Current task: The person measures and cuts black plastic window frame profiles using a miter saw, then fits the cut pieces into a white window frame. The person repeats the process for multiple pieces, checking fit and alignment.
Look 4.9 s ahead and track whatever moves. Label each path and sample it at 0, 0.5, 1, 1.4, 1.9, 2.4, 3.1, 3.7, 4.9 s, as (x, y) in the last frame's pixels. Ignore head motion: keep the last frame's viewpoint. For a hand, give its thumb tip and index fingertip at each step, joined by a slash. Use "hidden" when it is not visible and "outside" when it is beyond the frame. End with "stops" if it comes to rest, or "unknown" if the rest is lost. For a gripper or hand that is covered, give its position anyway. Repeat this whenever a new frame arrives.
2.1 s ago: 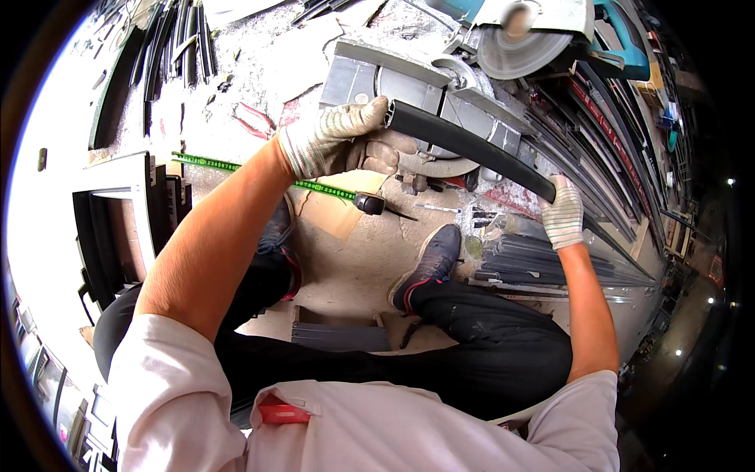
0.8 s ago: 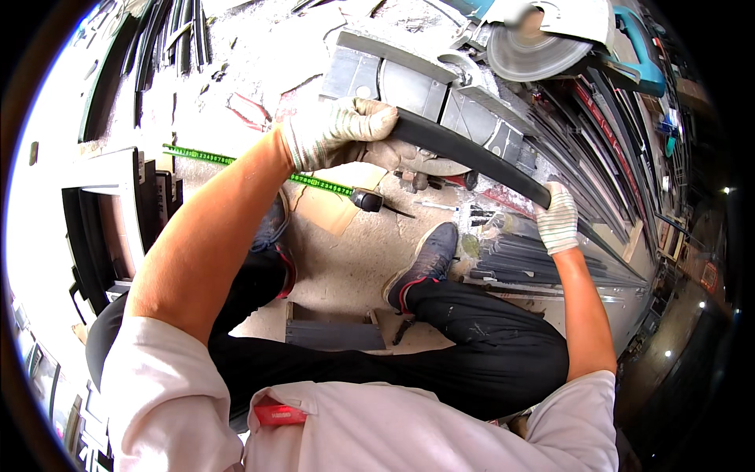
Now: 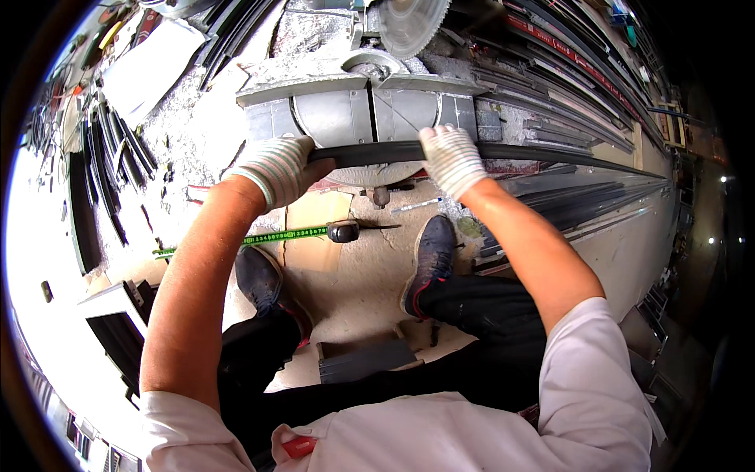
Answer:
long black plastic profile: (490, 151) (452, 134) (456, 121) (507, 142) (507, 137) (503, 123) (471, 103) (455, 103) (495, 113)
short black plastic profile: (336, 156) (279, 146) (279, 130) (278, 150) (258, 153) (279, 137) (277, 120) (271, 118) (276, 123)
miter saw head with blue handle: (415, 18) (415, 18) (415, 18) (415, 18) (415, 18) (415, 18) (415, 18) (415, 18) outside
left hand: (327, 164)/(308, 164) (264, 158)/(258, 150) (239, 144)/(236, 137) (228, 163)/(226, 157) (212, 169)/(209, 155) (232, 157)/(225, 148) (245, 134)/(241, 120) (250, 129)/(242, 122) (249, 135)/(244, 126)
right hand: (422, 157)/(428, 140) (352, 153)/(360, 130) (482, 124)/(490, 138) (504, 127)/(497, 140) (527, 136)/(514, 147) (536, 130)/(525, 135) (395, 84)/(405, 70) (379, 78)/(395, 68) outside

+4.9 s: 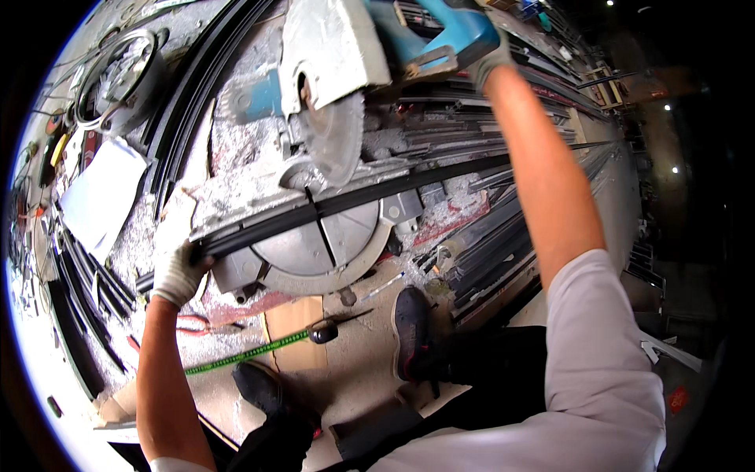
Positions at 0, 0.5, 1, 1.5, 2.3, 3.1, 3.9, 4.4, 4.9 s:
long black plastic profile: (431, 176) (410, 179) (413, 174) (452, 171) (443, 168) (441, 163) (433, 158) (438, 161) (444, 167)
short black plastic profile: (230, 242) (225, 239) (222, 236) (224, 236) (220, 236) (213, 239) (212, 252) (222, 245) (222, 239)
miter saw head with blue handle: (348, 65) (341, 97) (335, 131) (297, 56) stops
left hand: (209, 260)/(201, 250) (206, 255)/(196, 242) (204, 253)/(186, 233) (201, 254)/(190, 243) (200, 255)/(191, 242) (190, 258)/(184, 243) (188, 274)/(183, 264) (198, 268)/(193, 263) (198, 259)/(191, 245)

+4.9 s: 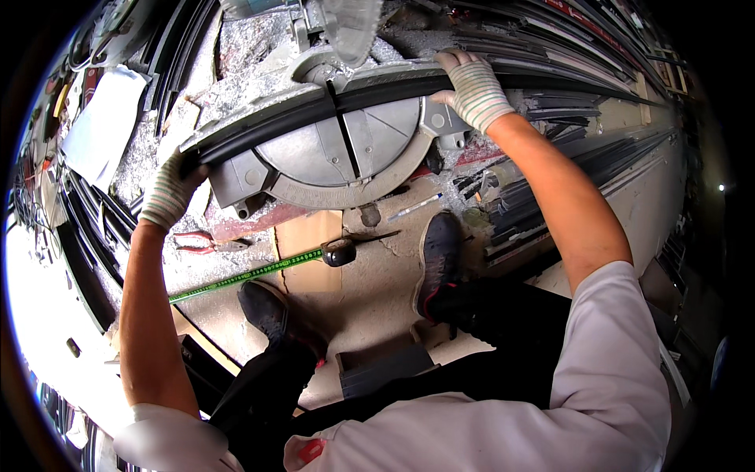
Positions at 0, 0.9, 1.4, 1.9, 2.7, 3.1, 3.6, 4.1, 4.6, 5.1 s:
long black plastic profile: (507, 81) (469, 80) (470, 81) (343, 100) hidden hidden hidden hidden hidden hidden
miter saw head with blue handle: (350, 24) (350, 24) (347, 38) (338, 85) (332, 141) (307, 153) (313, 152) (305, 157) (286, 167) (291, 165)
left hand: (204, 169)/(198, 155) (203, 166)/(199, 154) (205, 166)/(201, 154) (204, 169)/(191, 158) (206, 164)/(193, 152) (209, 165)/(185, 145) stops
right hand: (436, 95)/(437, 53) (485, 17)/outside unknown

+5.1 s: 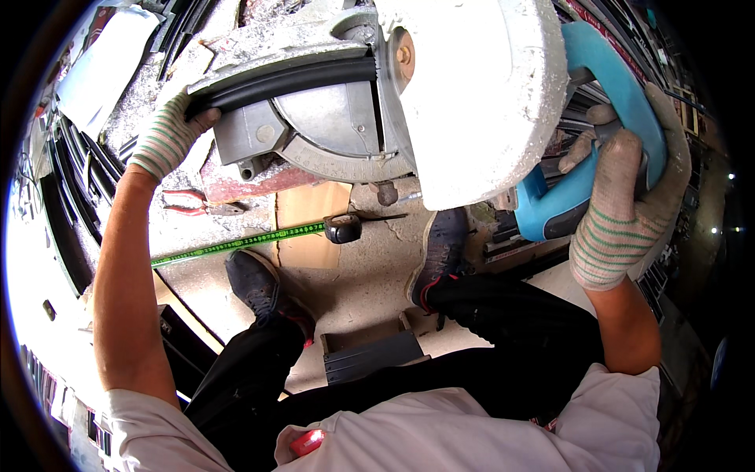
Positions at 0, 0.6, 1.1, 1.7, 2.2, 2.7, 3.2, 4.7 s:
miter saw head with blue handle: (484, 100) (489, 89) (485, 97) (481, 100) (478, 101) (472, 100) (466, 98) (450, 114)
left hand: (217, 115)/(194, 94) (217, 112)/(202, 103) (218, 111)/(202, 102) (218, 112)/(201, 101) (218, 111)/(201, 100) (218, 111)/(203, 100) (219, 112)/(208, 103) (221, 109)/(212, 97)
right hand: (618, 134)/(643, 83) (627, 123)/(646, 67) (618, 131)/(643, 82) (613, 122)/(640, 84) (606, 127)/(636, 90) (595, 137)/(627, 101) (580, 149)/(620, 109) (540, 175)/(592, 139)

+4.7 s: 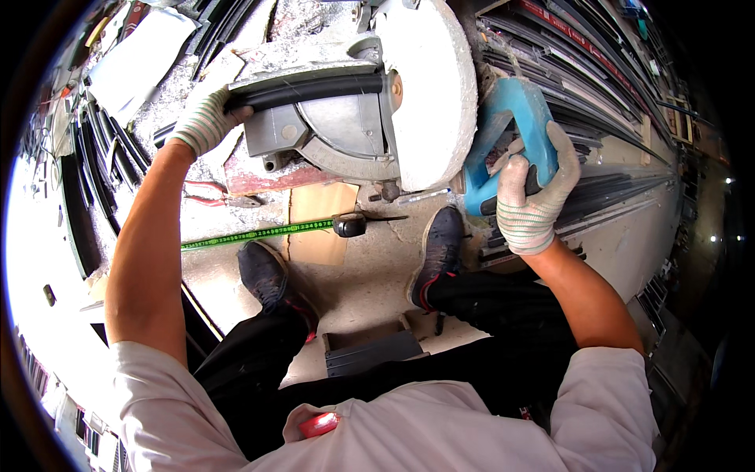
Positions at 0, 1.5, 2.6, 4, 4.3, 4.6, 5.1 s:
short black plastic profile: (269, 98) (37, 184) (184, 170) (248, 228) (195, 208) (170, 213) (151, 190)
short black plastic profile: hidden (41, 174) (199, 174) (244, 237) (172, 228) (148, 234) (153, 218)
miter saw head with blue handle: (434, 100) outside outside stops
left hand: (248, 112)/(240, 101) (56, 219)/(79, 216) (149, 134)/(223, 144) (241, 191)/(283, 201) (168, 196)/(211, 196) (161, 199)/(200, 194) (128, 198)/(111, 164)
right hand: (513, 157)/(552, 123) outside (299, 357)/(288, 300) (323, 306)/(319, 303) (323, 315)/(309, 296) (320, 330)/(315, 301) (341, 307)/(341, 283)

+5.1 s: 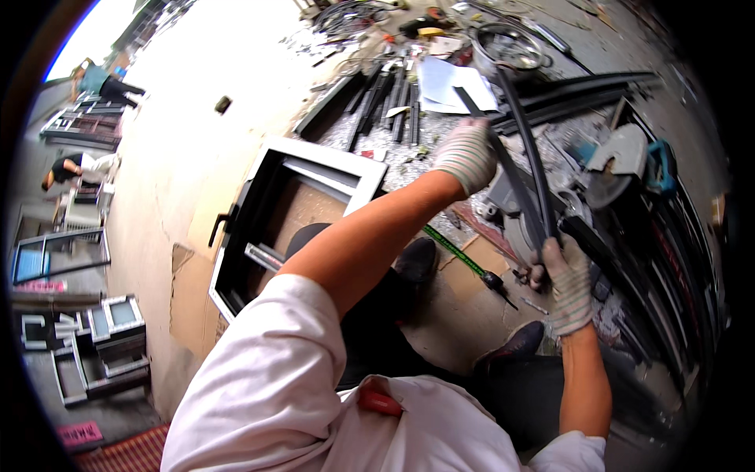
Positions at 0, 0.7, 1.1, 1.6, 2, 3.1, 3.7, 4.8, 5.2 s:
short black plastic profile: (534, 159) (529, 155) (534, 150) (533, 144) (515, 168) (479, 205) (475, 207) (474, 211) (473, 215)
short black plastic profile: (505, 163) (496, 146) (480, 147) (403, 93) (275, 124) (321, 176) (324, 175) (322, 178) (319, 179)
left hand: (485, 146)/(486, 129) (491, 148)/(486, 134) (464, 140)/(463, 134) (383, 102)/(380, 90) (283, 124)/(273, 133) (304, 160)/(321, 169) (310, 158)/(317, 174) stops
right hand: (549, 238)/(541, 242) (570, 233)/(557, 241) (570, 224)/(559, 229) (566, 233)/(555, 234) (538, 240)/(539, 247) (502, 272)/(507, 263) (497, 274)/(503, 265) (499, 277)/(505, 268) (494, 274)/(504, 262)

